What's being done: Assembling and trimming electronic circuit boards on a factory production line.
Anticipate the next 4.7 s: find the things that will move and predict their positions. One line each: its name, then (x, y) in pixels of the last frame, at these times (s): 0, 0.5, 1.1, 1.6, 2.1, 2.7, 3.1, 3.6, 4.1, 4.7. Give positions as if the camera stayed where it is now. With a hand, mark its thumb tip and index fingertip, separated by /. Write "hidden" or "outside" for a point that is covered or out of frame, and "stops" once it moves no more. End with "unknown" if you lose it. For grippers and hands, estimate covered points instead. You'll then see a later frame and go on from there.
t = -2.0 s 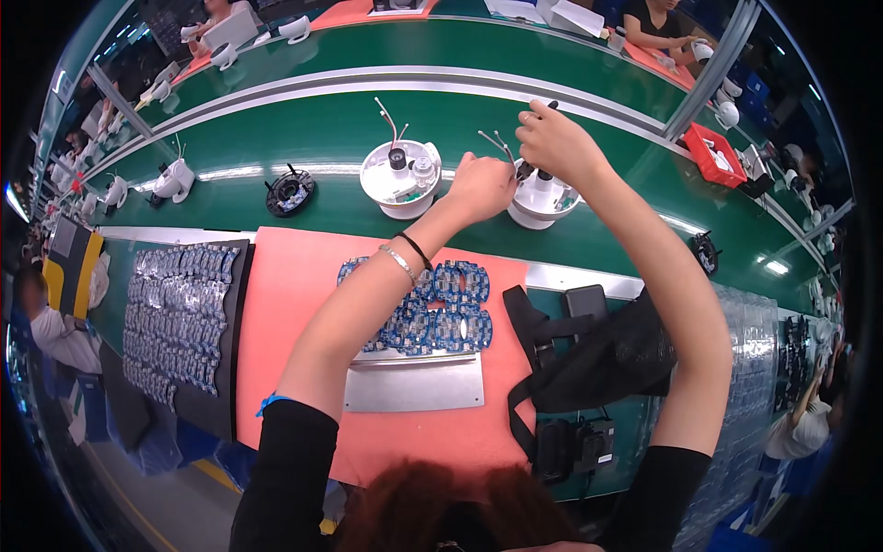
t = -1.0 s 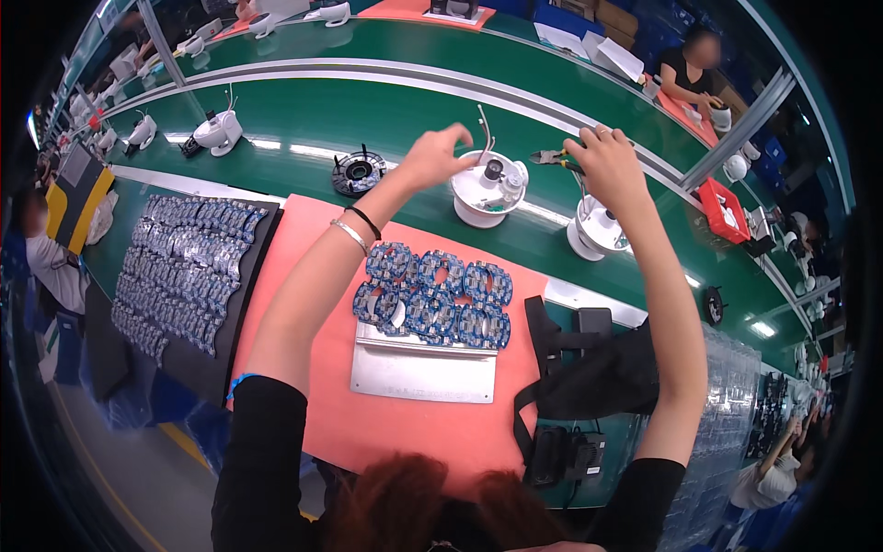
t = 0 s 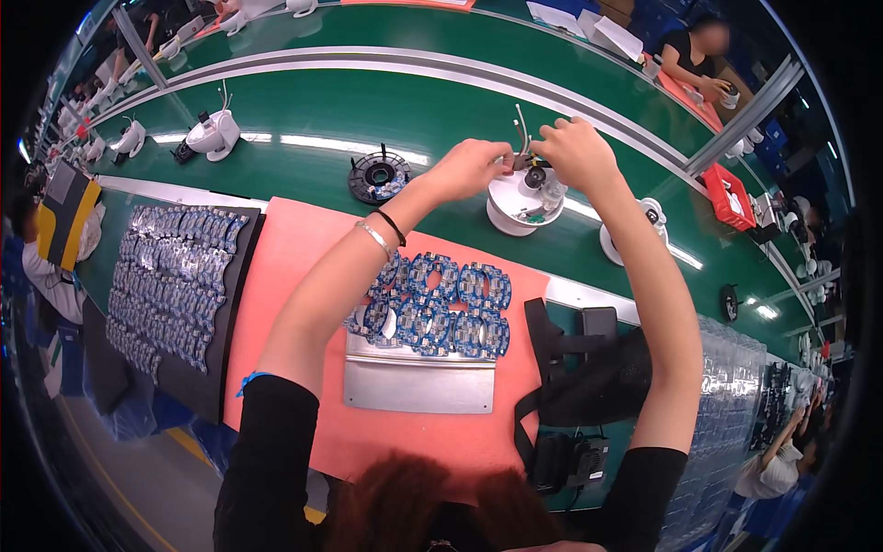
black and yellow cutting pliers: (530, 157) (516, 157) (375, 454) (371, 443) stops
curved blue circuit board: (386, 276) (386, 276) (386, 276) (386, 276) (310, 281) (154, 357) (145, 401) (154, 384) (165, 369) (160, 364)
curved blue circuit board: (404, 279) (404, 279) (404, 279) (404, 279) (324, 271) (147, 346) (145, 390) (166, 380) (183, 385) (164, 364)
curved blue circuit board: (362, 322) (362, 322) (362, 322) (362, 322) (341, 318) (201, 369) (178, 426) hidden hidden hidden
left hand: (507, 169)/(505, 166) (330, 202)/(319, 212) (237, 459)/(240, 459) (136, 440)/(131, 428) (257, 310)/(252, 293) (146, 369)/(185, 372) (140, 399)/(164, 425) (159, 388)/(174, 404) (171, 378)/(163, 389) (159, 364)/(160, 364)
right hand: (554, 153)/(545, 150) (563, 183)/(533, 144) (395, 454)/(373, 434) (370, 373)/(351, 349) (320, 286)/(304, 247) (141, 336)/(175, 366) (132, 364)/(154, 407) (169, 388)/(189, 381) (191, 387)/(182, 370) (172, 360)/(165, 353)

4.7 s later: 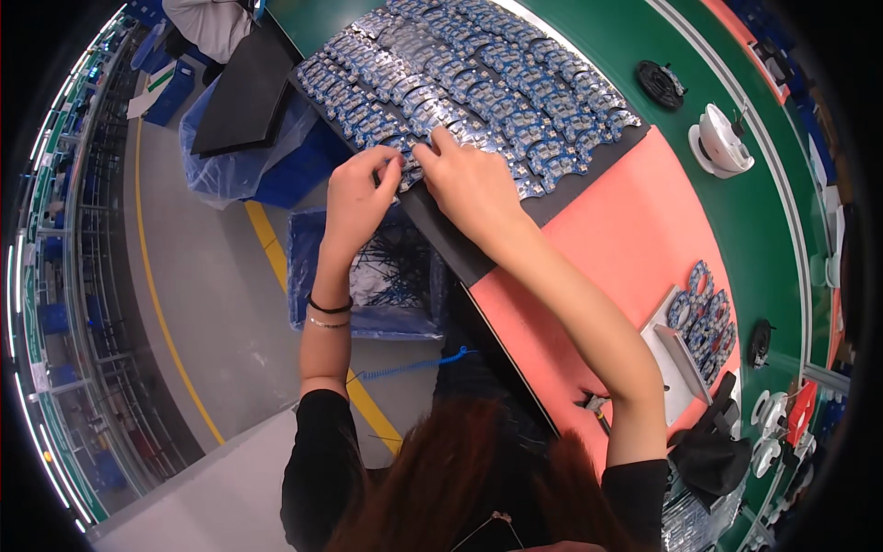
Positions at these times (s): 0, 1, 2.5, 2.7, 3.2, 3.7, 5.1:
curved blue circuit board: (425, 175) (431, 193) (453, 192) (453, 192) hidden hidden hidden
curved blue circuit board: hidden (347, 218) (430, 207) (465, 222) stops
curved blue circuit board: hidden hidden (700, 285) (700, 285) (703, 310) (674, 358) (606, 290)
curved blue circuit board: hidden hidden (712, 300) (712, 300) (727, 304) (704, 356) (538, 239)
curved blue circuit board: hidden hidden (677, 315) (677, 315) (684, 323) (668, 360) hidden
curved blue circuit board: hidden hidden (688, 330) (688, 330) (685, 339) (679, 353) (662, 262)
left hand: (401, 165)/(398, 164) (355, 224)/(349, 175) (434, 222)/(431, 204) (474, 239)/(483, 218) (705, 304)/(702, 286) (667, 333)/(664, 332) (601, 309)/(620, 281)
right hand: (433, 176)/(430, 161) (466, 205)/(456, 189) (758, 338)/(766, 327) (729, 325)/(735, 307) (718, 311)/(724, 294) (734, 366)/(695, 342) (561, 226)/(535, 218)

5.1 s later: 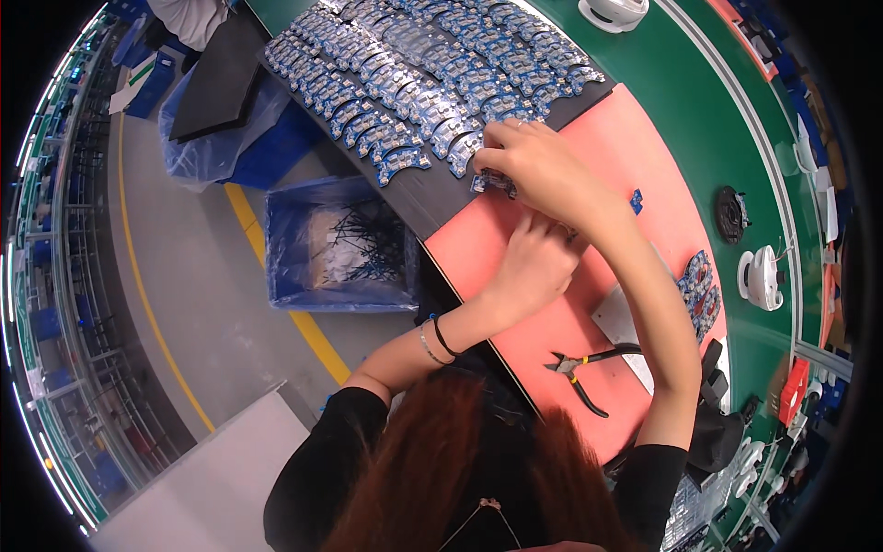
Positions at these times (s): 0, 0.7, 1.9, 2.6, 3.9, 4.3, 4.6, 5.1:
black and yellow cutting pliers: (573, 366) (573, 366) (580, 382) (637, 385) (774, 362) (774, 370) (779, 372) (803, 336)
curved blue circuit board: (571, 235) (419, 179) (414, 185) hidden hidden hidden hidden hidden
curved blue circuit board: (491, 181) (529, 183) (390, 215) hidden hidden hidden hidden hidden
left hand: (567, 256)/(585, 224) (417, 194)/(409, 172) (408, 206)/(404, 197) (803, 362)/(804, 350) (771, 345)/(771, 338) (772, 351)/(772, 349) (786, 361)/(787, 356) (804, 231)/(799, 215)
right hand: (515, 167)/(485, 159) (550, 187)/(533, 169) (568, 359)/(562, 306) (648, 413)/(658, 387) (785, 377)/(784, 364) (781, 389)/(782, 378) (785, 393)/(787, 385) (804, 361)/(813, 344)

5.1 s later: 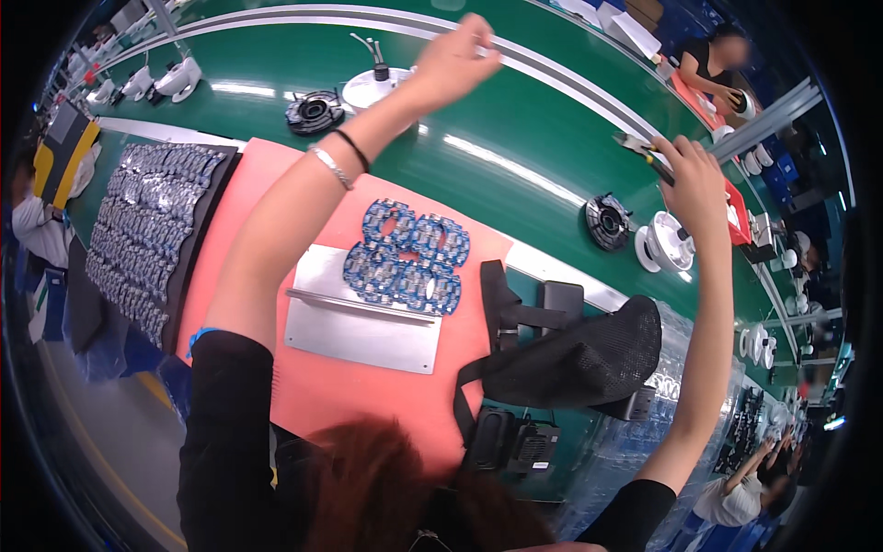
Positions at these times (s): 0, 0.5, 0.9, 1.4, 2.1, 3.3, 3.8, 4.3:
black and yellow cutting pliers: (643, 148) (484, 57) (438, 70) (454, 55) (302, 394) (304, 382) stops
curved blue circuit board: (219, 321) (219, 321) (219, 321) (219, 321) (219, 321) (203, 282) (201, 279) (206, 273)
curved blue circuit board: (272, 239) (272, 239) (272, 239) (272, 239) (272, 239) (284, 255) (264, 258) (191, 254)
left hand: (497, 57)/(482, 51) (388, 86)/(371, 92) (402, 74)/(397, 78) (385, 63)/(379, 69) (184, 408)/(185, 414) (187, 300)/(180, 287) (182, 287)/(175, 279) (179, 284)/(169, 275)
right hand: (672, 169)/(663, 139) (518, 63)/(498, 39) (472, 61)/(448, 50) (496, 50)/(474, 40) (331, 386)/(303, 367) (300, 249)/(291, 243) (277, 258)/(274, 249) (211, 246)/(200, 242)

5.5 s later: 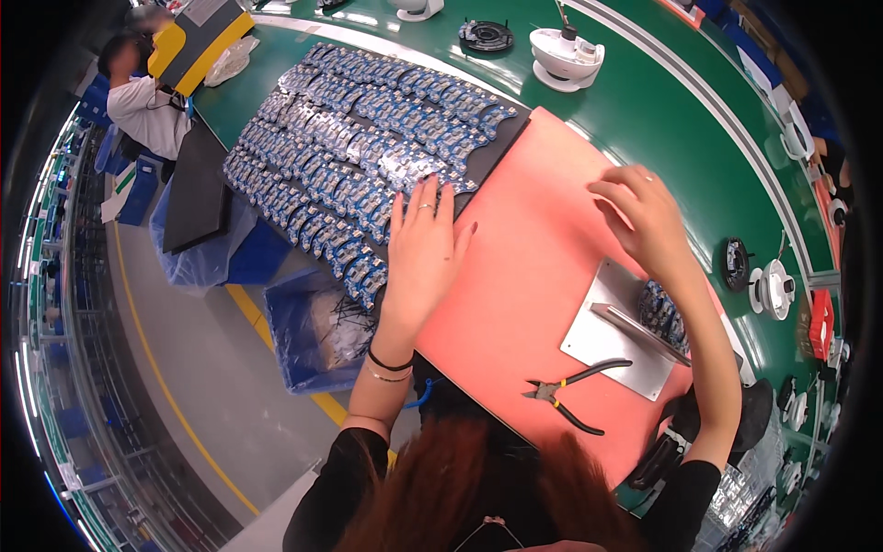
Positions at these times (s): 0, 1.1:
curved blue circuit board: (453, 186) (454, 293)
left hand: (465, 220)/(443, 185) (210, 228)/(221, 239)
right hand: (605, 206)/(597, 189) (716, 223)/(714, 216)

